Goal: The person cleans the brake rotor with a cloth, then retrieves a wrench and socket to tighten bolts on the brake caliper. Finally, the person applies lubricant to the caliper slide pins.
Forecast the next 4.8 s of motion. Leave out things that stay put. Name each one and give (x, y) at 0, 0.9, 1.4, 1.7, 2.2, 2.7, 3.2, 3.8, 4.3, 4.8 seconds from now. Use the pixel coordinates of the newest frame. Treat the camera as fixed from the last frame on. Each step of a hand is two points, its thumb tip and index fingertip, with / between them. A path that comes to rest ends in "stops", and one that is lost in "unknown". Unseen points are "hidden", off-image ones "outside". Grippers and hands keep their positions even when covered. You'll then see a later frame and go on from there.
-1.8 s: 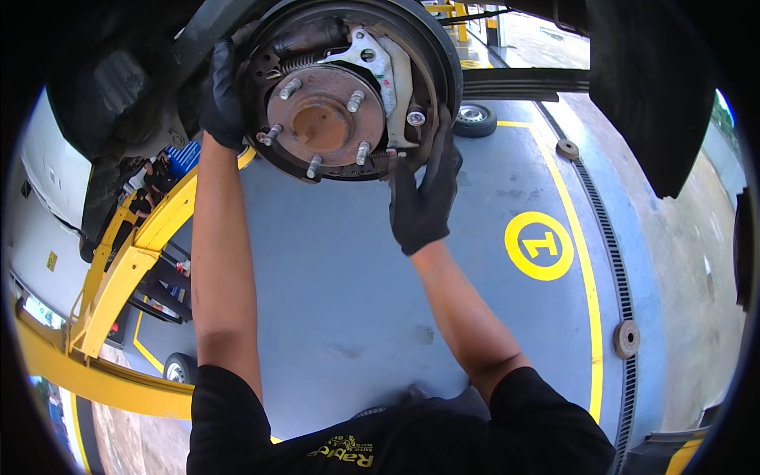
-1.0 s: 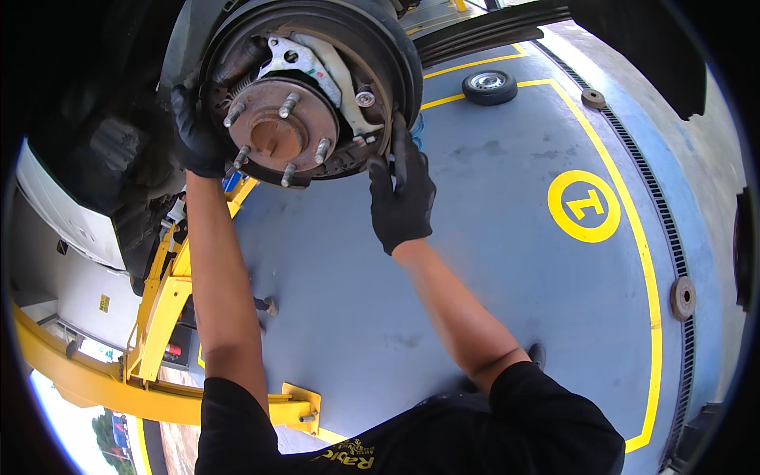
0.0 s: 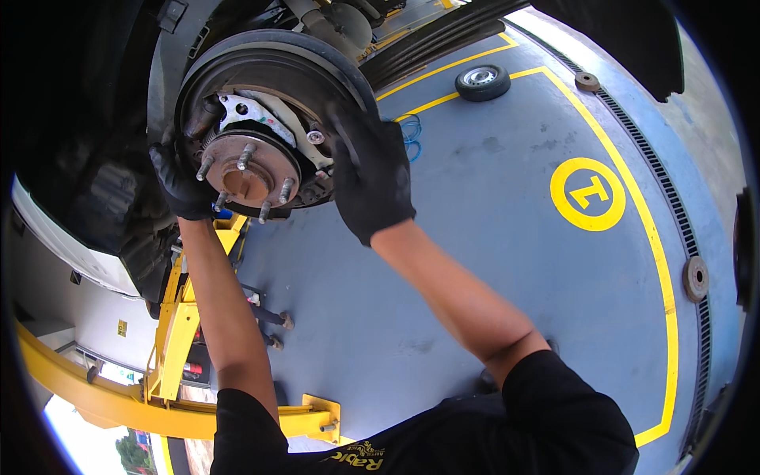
dark gray sandpaper sheet: (341, 133) (348, 155) (320, 211) (339, 202) (336, 182) (347, 130) (377, 172) (373, 223) (358, 195) (321, 131)
left hand: (154, 152)/(175, 121) (159, 146)/(180, 118) (161, 140)/(187, 109) (159, 137)/(187, 102) (153, 133)/(188, 92) (156, 136)/(187, 97) (150, 185)/(164, 146) (360, 264)/(372, 245) (361, 228)/(372, 206) (353, 185)/(360, 154)
right hand: (332, 135)/(324, 100) (326, 166)/(353, 113) (311, 226)/(345, 178) (325, 206)/(363, 160) (330, 189)/(360, 135) (338, 135)/(336, 87) (381, 182)/(392, 144) (384, 237)/(378, 214) (363, 208)/(363, 157) (341, 147)/(323, 93)

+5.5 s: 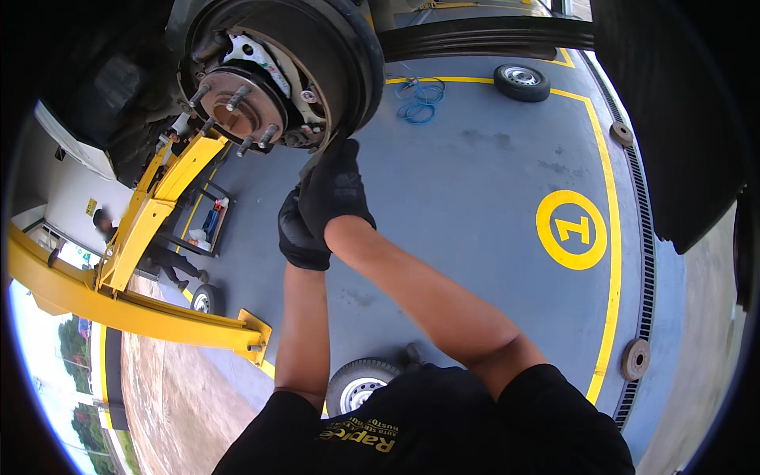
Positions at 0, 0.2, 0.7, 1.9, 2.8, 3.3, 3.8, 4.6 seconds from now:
dark gray sandpaper sheet: (318, 157) (316, 209) (283, 212) (208, 77) hidden hidden hidden (242, 122)
left hand: (302, 191)/(321, 161) (303, 236)/(313, 221) (261, 210)/(258, 197) (207, 76)/(194, 56) (233, 52)/(231, 39) (211, 59)/(200, 42) (200, 50)/(214, 27) (215, 121)/(231, 91)
right hand: (318, 175)/(338, 139) (318, 225)/(324, 209) (318, 234)/(316, 232) outside outside outside outside outside

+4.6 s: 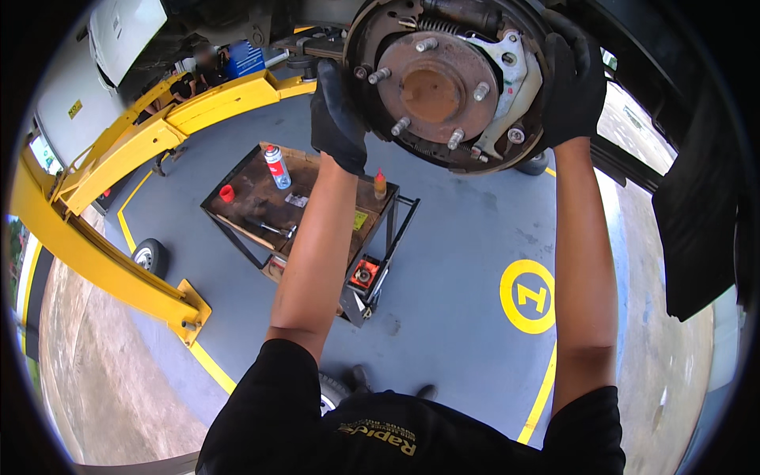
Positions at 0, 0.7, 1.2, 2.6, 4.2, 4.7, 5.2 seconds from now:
dark gray sandpaper sheet: (354, 101) (367, 136) hidden (364, 144) hidden hidden hidden
black cardboard-topped tool cart: (299, 216) (294, 218) (327, 242) (363, 259) (398, 263) (397, 262) (405, 267)
left hand: (329, 81)/(355, 62) (335, 117)/(350, 98) (367, 46)/(371, 19) (295, 94)/(327, 77) (304, 60)/(312, 36) unknown
right hand: (555, 39)/(552, 20) (368, 262)/(365, 267) (408, 301)/(408, 307) (444, 321)/(445, 325) (440, 311)/(443, 319) (435, 311)/(439, 318) (439, 307)/(441, 313)

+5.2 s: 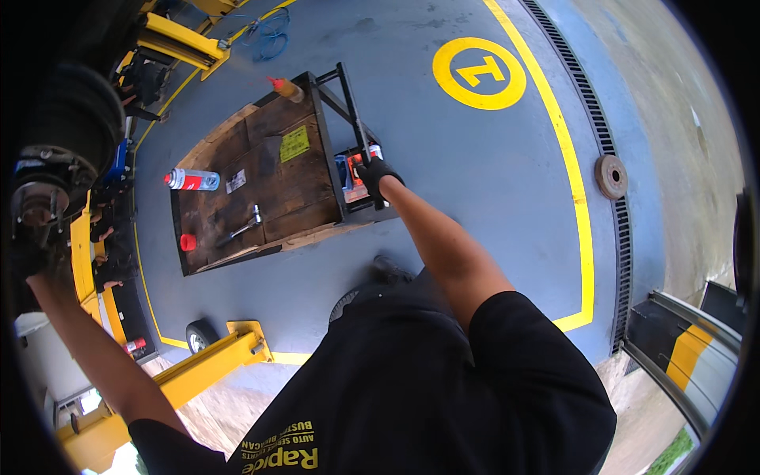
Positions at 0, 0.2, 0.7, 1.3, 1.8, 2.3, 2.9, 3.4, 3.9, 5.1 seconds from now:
dark gray sandpaper sheet: hidden hidden hidden hidden hidden (88, 215) (119, 192) (228, 191) hidden hidden
black cardboard-topped tool cart: (261, 180) (264, 186) (270, 177) (276, 187) (274, 178) (276, 185) (279, 182) (250, 190) stops
right hand: (353, 166)/(366, 166) (358, 172)/(371, 171) (379, 161)/(386, 163) (384, 167)/(388, 167) (378, 162)/(384, 164) (378, 164)/(387, 167) (377, 162)/(392, 153) (231, 197)/(236, 188) unknown

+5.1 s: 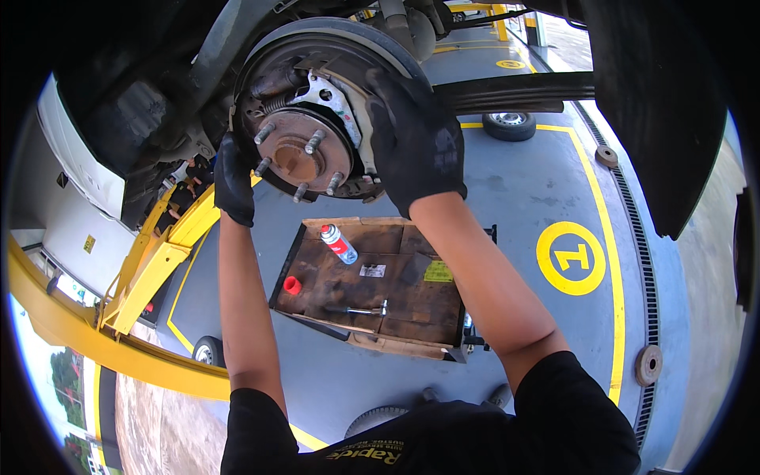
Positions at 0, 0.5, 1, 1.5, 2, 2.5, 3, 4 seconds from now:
dark gray sandpaper sheet: (378, 101) (336, 75) hidden hidden hidden hidden hidden hidden
ratchet wrench with socket: (359, 310) (359, 310) (359, 310) (359, 310) (359, 310) (321, 324) (184, 395) hidden
left hand: (229, 144)/(239, 128) (227, 140)/(245, 125) (243, 138)/(252, 119) (242, 275)/(253, 256) (330, 422)/(336, 424) outside (250, 462)/(251, 459) outside
right hand: (365, 99)/(367, 75) (352, 82)/(354, 59) (396, 119)/(402, 93) (420, 289)/(424, 281) (380, 311)/(382, 299) (316, 329)/(317, 331) (177, 399)/(177, 398) outside

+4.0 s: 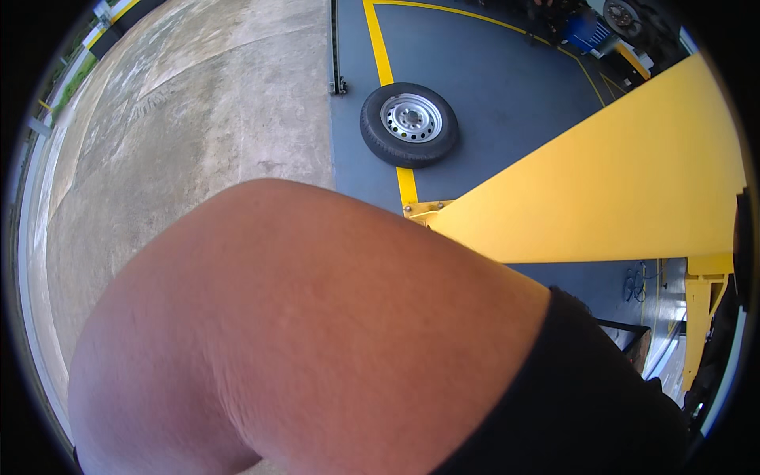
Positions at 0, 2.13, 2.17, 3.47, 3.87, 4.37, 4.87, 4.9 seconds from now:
left hand: (282, 372)/(289, 370) (649, 38)/(651, 36) (650, 39)/(653, 38) (647, 35)/(652, 34) stops
right hand: outside/(163, 451) (630, 66)/(623, 64) (635, 64)/(629, 61) (635, 49)/(630, 49) (636, 53)/(629, 50) (630, 58)/(622, 59) stops

